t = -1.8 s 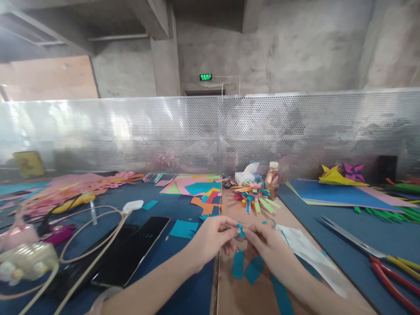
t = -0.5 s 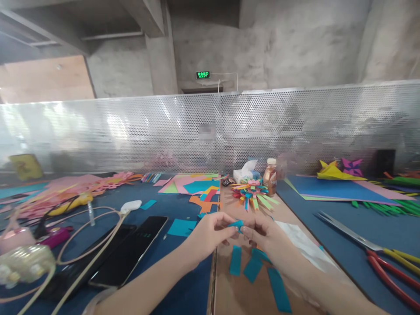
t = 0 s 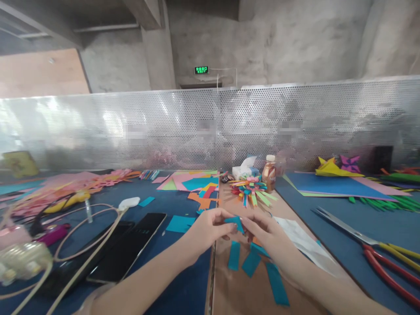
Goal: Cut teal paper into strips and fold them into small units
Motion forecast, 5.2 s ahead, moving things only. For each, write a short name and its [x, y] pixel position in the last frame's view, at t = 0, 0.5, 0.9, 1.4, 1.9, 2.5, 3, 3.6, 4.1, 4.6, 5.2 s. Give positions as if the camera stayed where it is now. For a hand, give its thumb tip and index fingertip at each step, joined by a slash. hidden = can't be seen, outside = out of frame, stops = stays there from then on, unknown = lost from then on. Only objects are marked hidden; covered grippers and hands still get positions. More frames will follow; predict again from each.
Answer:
small folded teal paper piece: [235, 222] [237, 231] [237, 218] [237, 217] [235, 221] [236, 221] [236, 222] [236, 219] [235, 223] stops
left hand: [238, 226]/[238, 223] [239, 236]/[239, 233] [236, 216]/[234, 216] [238, 215]/[238, 216] [236, 213]/[235, 217] [237, 214]/[239, 218] [238, 215]/[239, 219] [234, 213]/[235, 217] [236, 218]/[239, 220] [233, 216]/[235, 222] [233, 215]/[235, 221]
right hand: [240, 217]/[242, 228] [240, 228]/[240, 236] [242, 223]/[237, 220] [244, 221]/[238, 216] [243, 223]/[236, 218] [246, 221]/[237, 218] [246, 220]/[239, 218] [246, 222]/[239, 218] [246, 222]/[243, 225] [246, 228]/[238, 225] [245, 231]/[237, 225]

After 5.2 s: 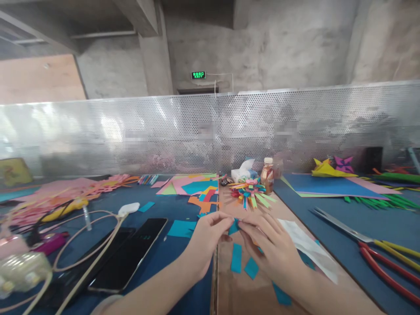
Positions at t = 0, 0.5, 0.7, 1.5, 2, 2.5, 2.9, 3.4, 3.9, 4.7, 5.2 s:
small folded teal paper piece: [234, 227] [233, 225] [233, 226] [233, 228] [232, 228] [234, 229] [241, 233] [238, 234] [239, 236] [239, 242] [238, 240]
left hand: [235, 218]/[236, 224] [232, 216]/[235, 222] [232, 217]/[234, 223] [235, 219]/[238, 226] [235, 220]/[239, 226] [236, 223]/[238, 225] [241, 225]/[243, 228] [239, 228]/[241, 231] [240, 228]/[240, 231] [242, 228]/[238, 235] [240, 229]/[235, 235]
right hand: [247, 233]/[238, 227] [246, 237]/[235, 228] [247, 236]/[237, 230] [244, 236]/[238, 229] [243, 238]/[238, 229] [243, 240]/[238, 234] [247, 221]/[249, 237] [239, 234]/[247, 247] [243, 237]/[249, 248] [242, 233]/[245, 249] [241, 230]/[245, 249]

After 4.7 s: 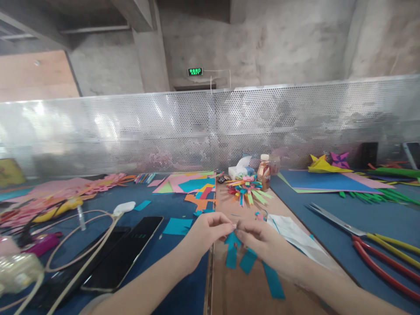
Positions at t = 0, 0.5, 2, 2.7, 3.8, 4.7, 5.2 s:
small folded teal paper piece: [233, 238] [233, 236] [233, 221] [232, 222] [234, 218] [234, 222] [233, 216]
right hand: [236, 230]/[240, 245] [235, 227]/[239, 245] [240, 232]/[235, 227] [240, 232]/[237, 232] [240, 217]/[238, 219] [239, 219]/[238, 217] [238, 219]/[238, 221]

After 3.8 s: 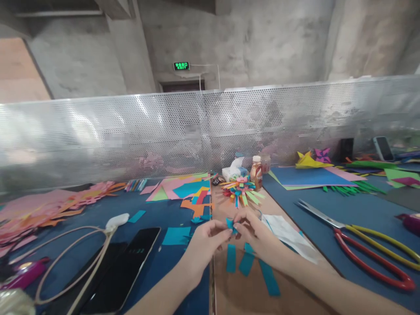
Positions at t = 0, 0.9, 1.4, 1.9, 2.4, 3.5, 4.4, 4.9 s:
left hand: [232, 229]/[230, 231] [236, 234]/[236, 237] [233, 231]/[234, 234] [236, 235]/[235, 237] [236, 238]/[235, 241] [236, 236]/[234, 240] [236, 237]/[239, 237] [231, 230]/[236, 231]
right hand: [237, 224]/[235, 225] [236, 226]/[235, 224] [235, 226]/[235, 228] [234, 227]/[237, 231] [233, 231]/[239, 236] [236, 222]/[234, 230] [238, 229]/[235, 233] [240, 230]/[228, 226]

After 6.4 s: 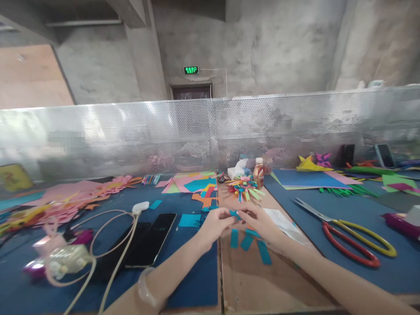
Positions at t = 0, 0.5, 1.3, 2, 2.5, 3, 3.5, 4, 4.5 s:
small folded teal paper piece: [234, 214] [238, 219] [241, 221] [238, 223] [239, 224] [234, 216] [234, 217] [234, 218] [238, 219]
right hand: [239, 213]/[236, 216] [242, 209]/[240, 219] [239, 214]/[241, 218] [238, 215]/[239, 219] [237, 216]/[239, 218] [238, 213]/[234, 215] [240, 216]/[236, 219] [243, 222]/[234, 220] [238, 208]/[239, 222]

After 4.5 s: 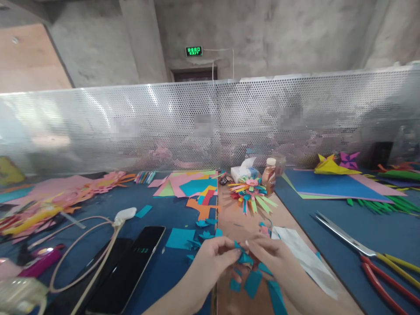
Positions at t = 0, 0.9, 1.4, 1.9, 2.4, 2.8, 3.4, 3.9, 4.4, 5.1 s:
small folded teal paper piece: [243, 255] [241, 253] [239, 248] [241, 256] [241, 256] [241, 253] [241, 250] [241, 243] [240, 243] [241, 246]
left hand: [243, 248]/[243, 253] [247, 256]/[239, 252] [244, 246]/[235, 247] [242, 248]/[236, 249] [239, 250]/[238, 249] [240, 254]/[239, 248] [241, 251]/[238, 246] [238, 245]/[235, 241] [238, 244]/[235, 241] [236, 236]/[234, 247]
right hand: [244, 240]/[245, 261] [242, 248]/[245, 257] [242, 247]/[242, 254] [244, 249]/[246, 259] [243, 248]/[244, 256] [244, 245]/[247, 255] [243, 243]/[247, 253] [243, 246]/[247, 256] [241, 246]/[244, 260] [241, 250]/[250, 263]

